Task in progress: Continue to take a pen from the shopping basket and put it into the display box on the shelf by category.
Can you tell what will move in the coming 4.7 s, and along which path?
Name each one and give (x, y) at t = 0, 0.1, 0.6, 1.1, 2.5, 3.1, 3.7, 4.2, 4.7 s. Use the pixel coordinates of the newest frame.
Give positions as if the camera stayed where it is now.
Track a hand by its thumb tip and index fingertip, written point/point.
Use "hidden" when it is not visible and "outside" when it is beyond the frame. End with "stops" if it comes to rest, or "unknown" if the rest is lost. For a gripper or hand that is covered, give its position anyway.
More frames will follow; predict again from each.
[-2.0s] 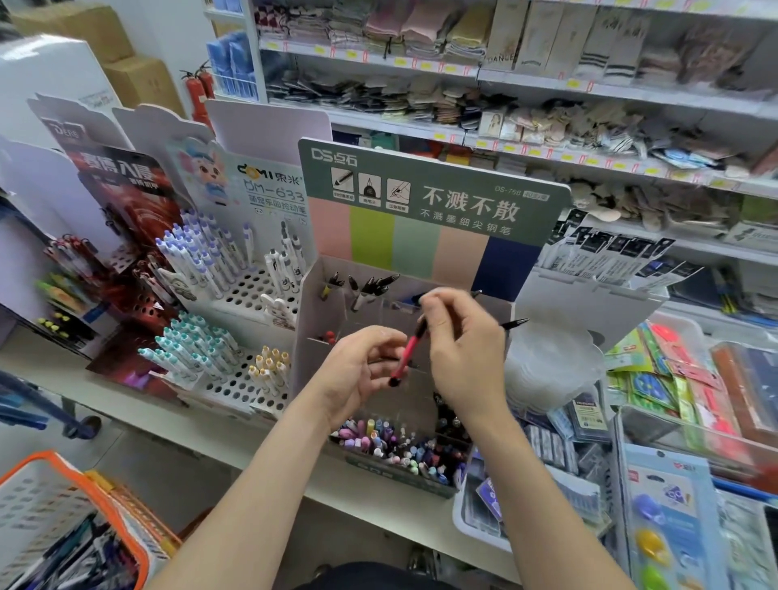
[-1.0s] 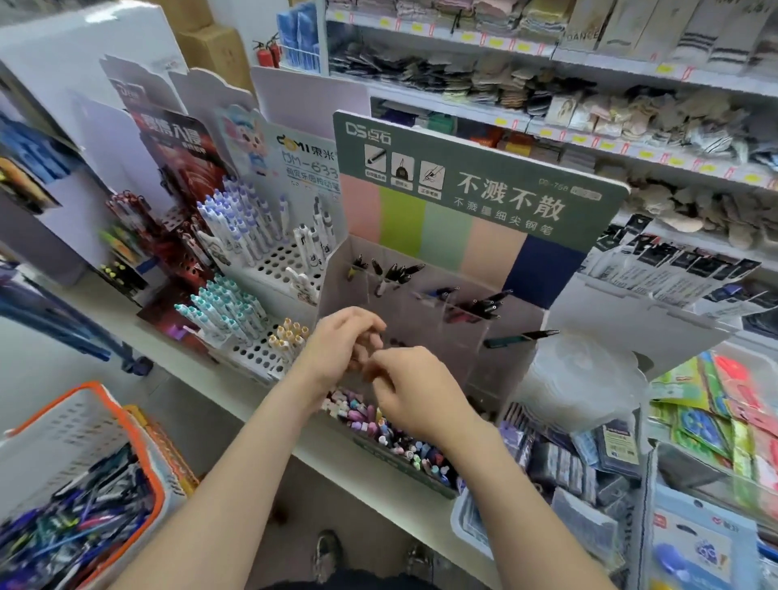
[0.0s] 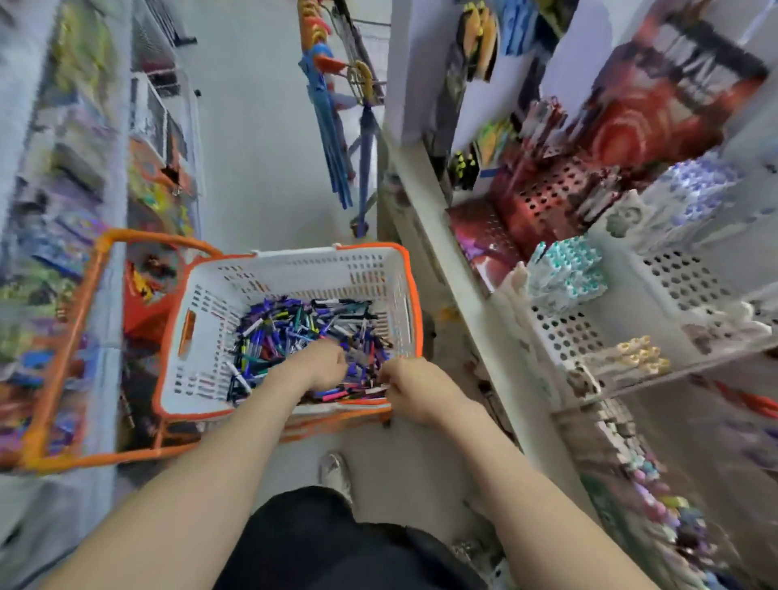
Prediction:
bunch of assorted pens: hidden hidden hidden hidden (293, 331) (314, 333) (328, 322) (325, 311) (282, 278)
left hand: (332, 367)/(324, 378) (310, 364)/(304, 372) (287, 361)/(277, 358) (278, 351)/(244, 344) (298, 347)/(289, 352) (316, 352)/(305, 346) (334, 340)/(326, 341) (330, 339)/(326, 334) (304, 273)/(303, 280)
right hand: (396, 389)/(384, 386) (380, 381)/(370, 380) (349, 363)/(343, 367) (316, 354)/(314, 348) (324, 346)/(325, 333) (333, 313)/(326, 312) (359, 294)/(369, 272) (347, 276)/(356, 256) (335, 310)/(317, 317)

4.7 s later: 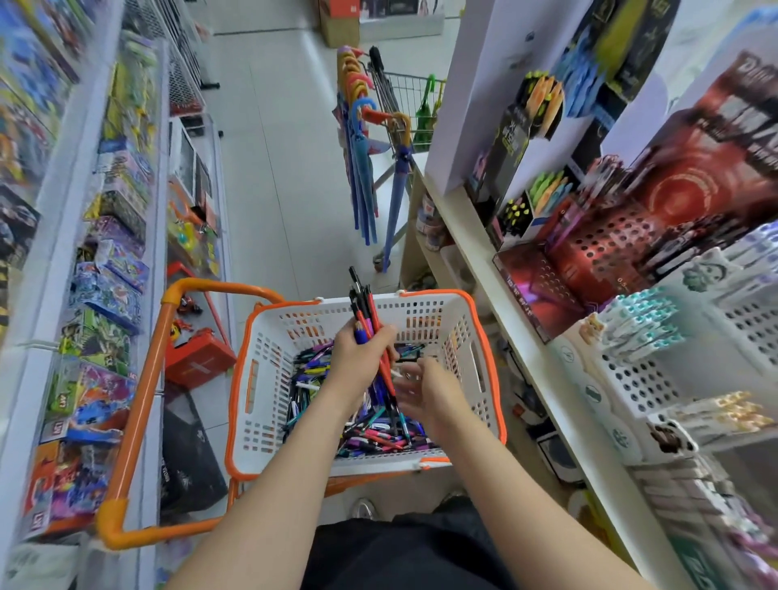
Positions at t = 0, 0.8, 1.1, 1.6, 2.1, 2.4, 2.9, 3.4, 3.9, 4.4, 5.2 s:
bunch of assorted pens: (371, 335) (389, 330) (395, 329) (414, 343) (524, 424) (618, 507) (674, 545) outside outside (690, 555) outside
left hand: (393, 329)/(391, 335) (420, 329)/(407, 313) (430, 331)/(410, 301) (441, 328)/(441, 330) (562, 416)/(561, 408) (658, 503)/(683, 503) (728, 532)/(728, 529) outside outside (751, 544)/(740, 537) outside
right hand: (417, 364)/(397, 371) (395, 367)/(378, 360) (405, 327)/(388, 321) (444, 356)/(427, 357) (578, 370)/(559, 377) (676, 452)/(656, 454) outside outside outside outside outside

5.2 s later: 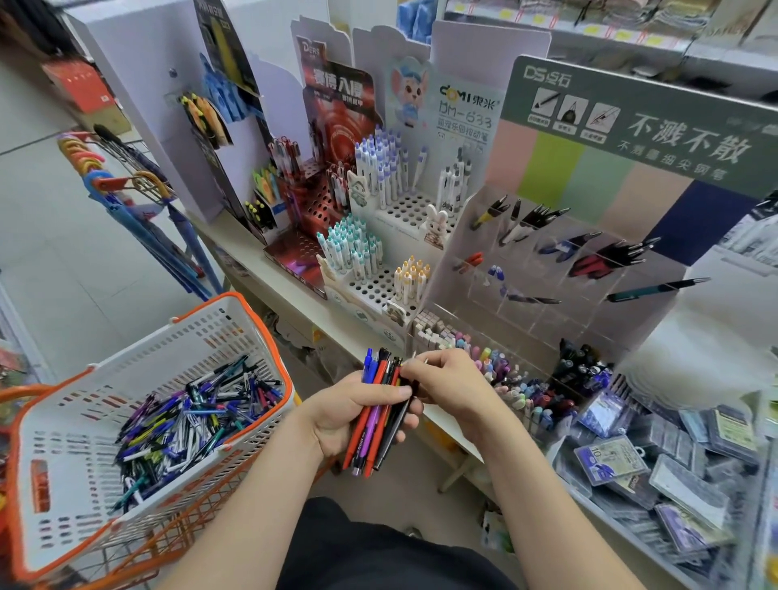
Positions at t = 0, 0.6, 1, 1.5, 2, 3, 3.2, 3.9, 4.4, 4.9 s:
bunch of assorted pens: (378, 410) (375, 383) (366, 373) (372, 384) (380, 399) (377, 398) (377, 389) (378, 396) (376, 401) (368, 398)
yellow and black pen: hidden (426, 334) (391, 336) (390, 373) (389, 408) (386, 398) (387, 387) (389, 405) (388, 411) (372, 409)
left hand: (414, 396)/(428, 390) (405, 352)/(420, 362) (393, 341)/(402, 360) (403, 351)/(412, 365) (420, 380)/(421, 382) (407, 353)/(423, 377) (395, 338)/(418, 364) (414, 376)/(419, 381) (416, 388)/(423, 384) (405, 366)/(419, 376)
right hand: (404, 368)/(406, 390) (439, 329)/(437, 305) (402, 396)/(388, 390) (396, 396)/(385, 395) (407, 348)/(400, 353) (494, 303)/(483, 306) (450, 319)/(445, 315) (418, 348)/(405, 337) (414, 369)/(409, 376) (492, 306)/(484, 299)

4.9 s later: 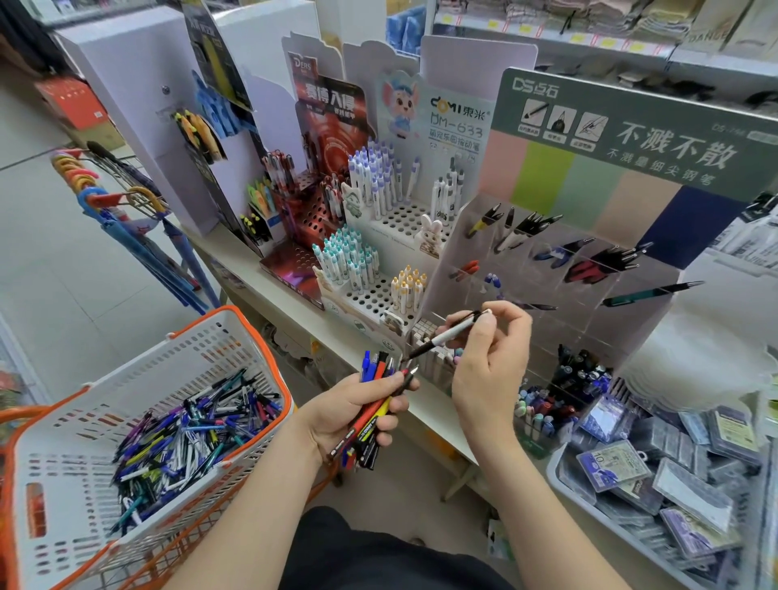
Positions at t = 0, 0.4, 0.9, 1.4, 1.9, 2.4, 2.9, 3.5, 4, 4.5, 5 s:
bunch of assorted pens: (368, 411) (367, 386) (369, 374) (385, 386) (389, 402) (391, 405) (388, 409) (385, 411) (372, 387) (370, 419) (362, 406)
yellow and black pen: (372, 422) (383, 396) (394, 367) (407, 386) (404, 410) (404, 412) hidden hidden hidden hidden hidden
left hand: (404, 378)/(418, 387) (383, 338)/(400, 363) (387, 337)/(395, 344) (408, 362)/(422, 362) (417, 380)/(438, 380) (415, 382)/(438, 379) (425, 386)/(433, 384) (417, 386)/(434, 381) (401, 351)/(414, 363) (412, 403)/(422, 399) (375, 346)/(402, 373)
right hand: (489, 316)/(482, 309) (374, 406)/(367, 399) (380, 382)/(398, 369) (417, 345)/(417, 336) (413, 353)/(404, 360) (416, 344)/(400, 349) (402, 344)/(404, 358) (473, 314)/(463, 316) (375, 402)/(377, 404) (398, 359)/(382, 358) (417, 356)/(407, 343)

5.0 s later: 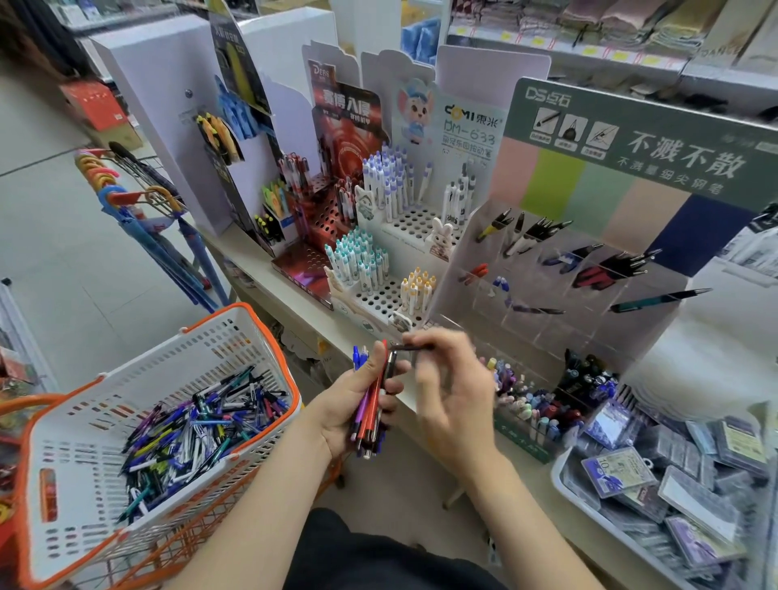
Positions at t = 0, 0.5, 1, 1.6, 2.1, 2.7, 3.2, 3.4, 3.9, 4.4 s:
bunch of assorted pens: (371, 401) (381, 417) (388, 414) (389, 372) (394, 397) (403, 407) (393, 357) (399, 349) (432, 341) (440, 340)
blue pen: hidden hidden hidden hidden hidden (450, 333) hidden hidden hidden (449, 368)
yellow and black pen: hidden hidden hidden hidden hidden hidden hidden (415, 350) (451, 342) (454, 338)
left hand: (385, 343)/(411, 370) (419, 388)/(417, 399) (434, 398)/(435, 404) (402, 318)/(426, 348) (420, 370)/(425, 379) (446, 393)/(436, 396) (421, 329)/(422, 341) (416, 321)/(410, 328) (453, 324)/(455, 314) (471, 332)/(480, 322)
right hand: (426, 352)/(418, 339) (423, 347)/(408, 341) (414, 363)/(405, 374) (412, 360)/(410, 348) (410, 339)/(407, 326) (487, 317)/(479, 316) (421, 383)/(412, 369) (461, 363)/(451, 353) (462, 360)/(447, 350) (458, 303)/(462, 297)

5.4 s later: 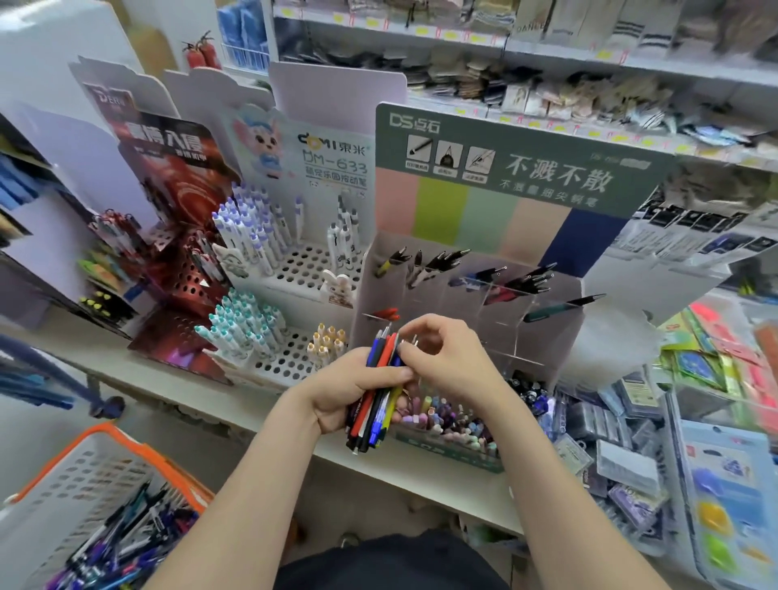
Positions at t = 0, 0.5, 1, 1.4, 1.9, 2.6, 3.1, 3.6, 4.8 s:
bunch of assorted pens: (377, 389) (390, 381) (388, 381) (386, 380) (384, 352) (380, 343) (402, 348) (413, 353) (362, 331)
blue pen: (382, 411) (405, 396) (429, 292) (402, 307) stops
yellow and black pen: (390, 408) (396, 392) (401, 377) (401, 372) (411, 314) (389, 263) (389, 263) (389, 263) hidden
black pen: hidden hidden hidden hidden hidden (398, 332) (477, 314) (473, 305) (444, 345)
yellow and black pen: hidden hidden hidden hidden hidden hidden (417, 339) (431, 344) (391, 255)
left hand: (414, 378)/(417, 380) (417, 361)/(425, 358) (410, 361)/(423, 348) (411, 356)/(406, 347) (399, 320)/(405, 314) (398, 314)/(405, 313) (420, 320)/(432, 325) (429, 320)/(436, 328) (366, 294)/(372, 296)
right hand: (406, 346)/(401, 339) (407, 331)/(407, 329) (469, 250)/(475, 249) (424, 319)/(421, 321) (422, 252)/(422, 252) (404, 246)/(404, 243) (520, 263)/(518, 253) (490, 302)/(494, 295) (404, 234)/(396, 231)

